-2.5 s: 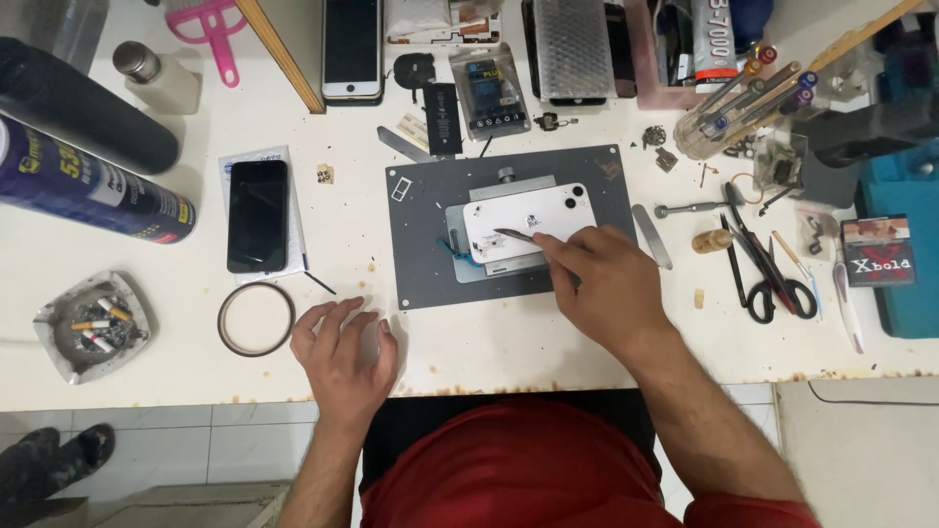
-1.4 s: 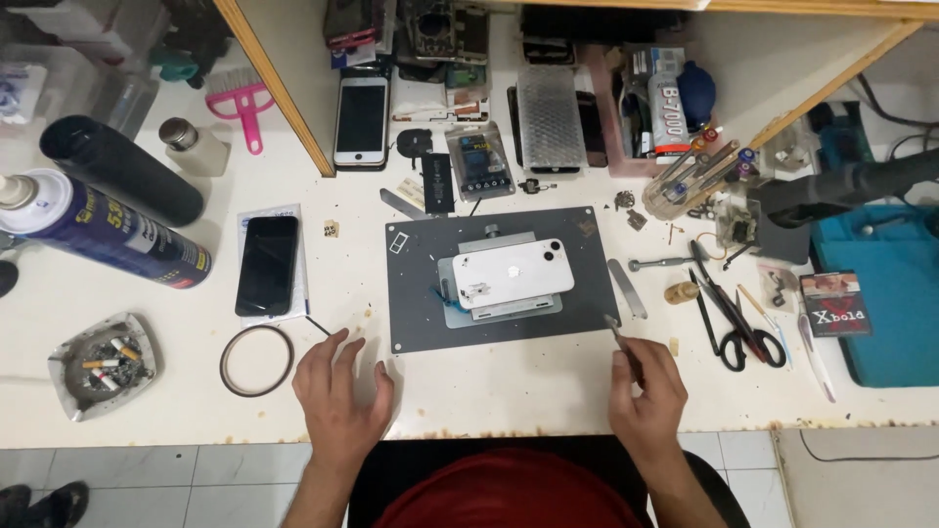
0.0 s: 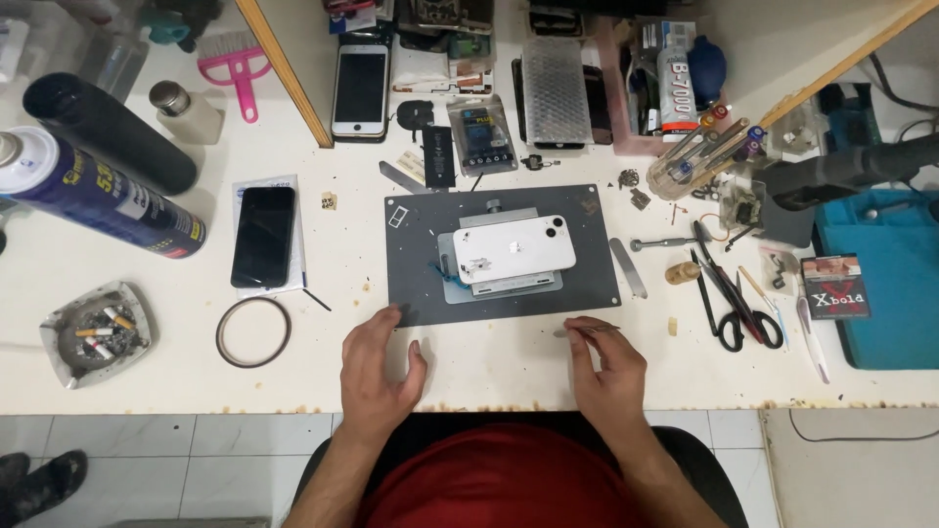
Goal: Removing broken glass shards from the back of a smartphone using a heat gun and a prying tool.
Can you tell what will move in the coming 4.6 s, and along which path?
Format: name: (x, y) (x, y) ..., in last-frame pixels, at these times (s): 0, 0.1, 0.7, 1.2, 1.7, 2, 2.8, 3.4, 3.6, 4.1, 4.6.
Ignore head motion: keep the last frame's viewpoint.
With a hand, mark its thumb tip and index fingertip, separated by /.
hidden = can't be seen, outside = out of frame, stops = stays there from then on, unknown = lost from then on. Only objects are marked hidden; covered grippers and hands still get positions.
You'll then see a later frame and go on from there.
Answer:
metal scalpel prying tool: (578, 330) (577, 331) (542, 283) (552, 201) (531, 213) (549, 242) (508, 271) (503, 270) stops
left hand: (411, 342)/(395, 317) (420, 341)/(407, 315) (489, 325)/(482, 287) (487, 251)/(471, 208) (494, 259)/(485, 235) (452, 295)/(447, 312) (488, 281)/(500, 292) stops
right hand: (576, 337)/(566, 329) (576, 334)/(564, 333) (553, 305)/(553, 310) (562, 225)/(569, 228) (529, 229)/(533, 241) (564, 259)/(565, 263) (534, 300)/(526, 282) (539, 292)/(522, 280) stops

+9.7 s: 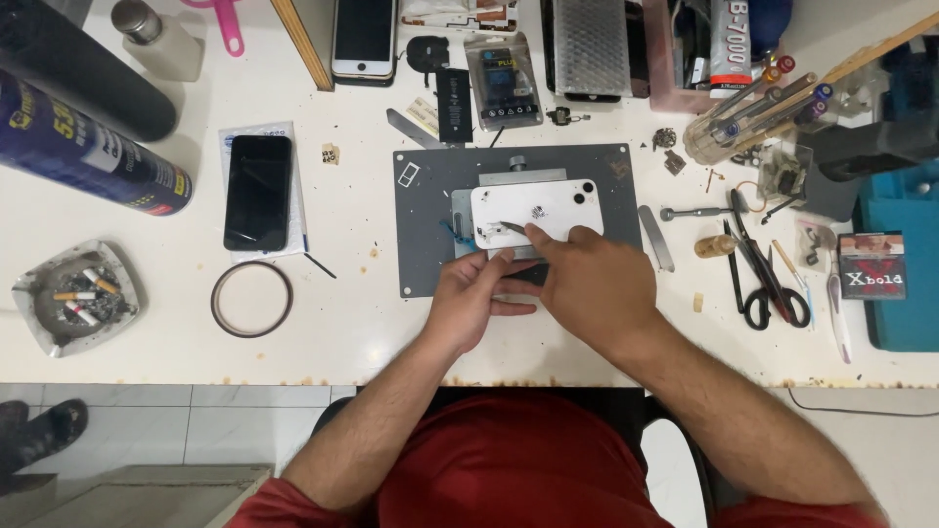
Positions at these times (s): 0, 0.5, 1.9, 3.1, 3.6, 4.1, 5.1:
metal scalpel prying tool: (521, 229) (523, 230) (514, 229) (517, 225) (529, 230) (528, 232) (597, 241)
left hand: (512, 249)/(526, 261) (510, 249)/(525, 259) (509, 251)/(525, 261) (507, 245)/(524, 256) (506, 246)/(524, 253) (509, 246)/(525, 254) (489, 261)/(482, 289)
right hand: (562, 264)/(542, 238) (565, 263)/(541, 236) (557, 258)/(532, 234) (560, 255)/(539, 236) (569, 260)/(550, 239) (568, 266)/(551, 240) (593, 248)/(604, 270)

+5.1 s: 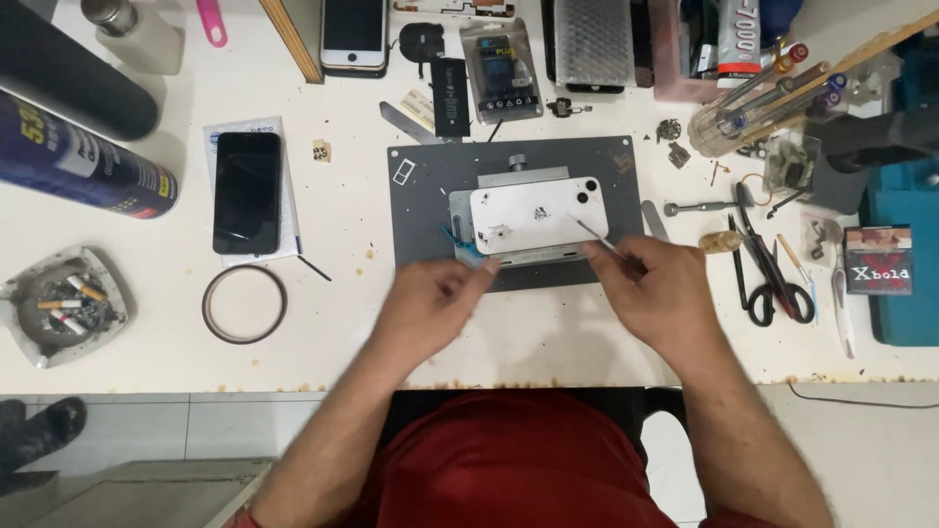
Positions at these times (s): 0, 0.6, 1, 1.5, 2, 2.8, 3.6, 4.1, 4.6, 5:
metal scalpel prying tool: (602, 242) (610, 232) (617, 148) (601, 201) (566, 239) (584, 237) outside outside outside (849, 235)
white smartphone with cracked back: (538, 214) (540, 212) (543, 186) stops
gray metal phone clamp: (533, 257) (528, 254) (527, 255) (521, 261) (518, 263) stops
black heat gun with ribbed hose: hidden hidden hidden hidden hidden hidden outside outside outside (798, 209)
left hand: (490, 265)/(484, 292) (493, 169)/(488, 189) (493, 206)/(490, 207) (491, 208)/(488, 218) (492, 207)/(492, 213) (492, 205)/(491, 204) (417, 255)/(412, 260) (371, 300)/(378, 294) (343, 315)/(341, 312) (342, 317)/(340, 310)
right hand: (597, 250)/(608, 272) (562, 248)/(555, 276) (586, 169)/(584, 196) (616, 218)/(603, 200) (604, 268)/(587, 252) (613, 251)/(582, 240) outside/(937, 256) outside unknown

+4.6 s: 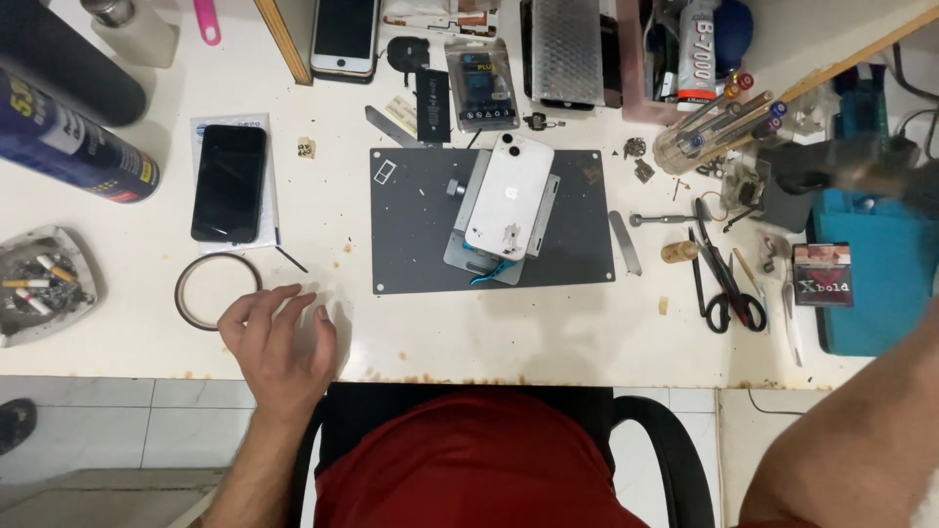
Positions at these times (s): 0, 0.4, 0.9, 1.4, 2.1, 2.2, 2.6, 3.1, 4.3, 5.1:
metal scalpel prying tool: (894, 185) (764, 220) (644, 189) (607, 187) (596, 179) (599, 174) (611, 173) (592, 173) (587, 166) (596, 169)
black heat gun with ribbed hose: (884, 169) (718, 194) (615, 174) (596, 168) (577, 169) (580, 166) (586, 167) (577, 162) (572, 160) (582, 162)

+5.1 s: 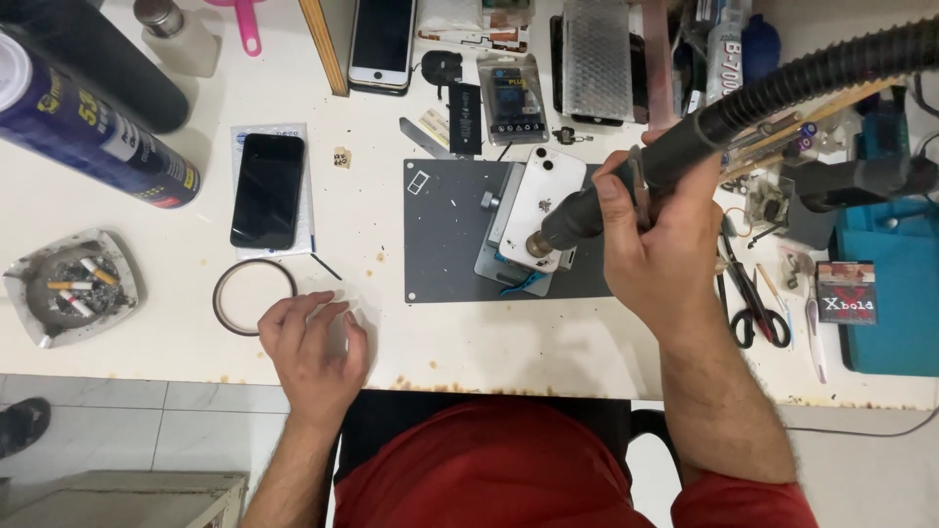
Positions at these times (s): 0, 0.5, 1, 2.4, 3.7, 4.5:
metal scalpel prying tool: (641, 188) (636, 189) (636, 188) (622, 170) (636, 169) (611, 156)
black heat gun with ribbed hose: (631, 182) (632, 181) (634, 177) (624, 164) (633, 173) (611, 159)
right hand: (610, 179)/(654, 139) (610, 178)/(659, 136) (606, 178)/(659, 133) (596, 163)/(646, 118) (609, 167)/(664, 115) (589, 150)/(636, 111)

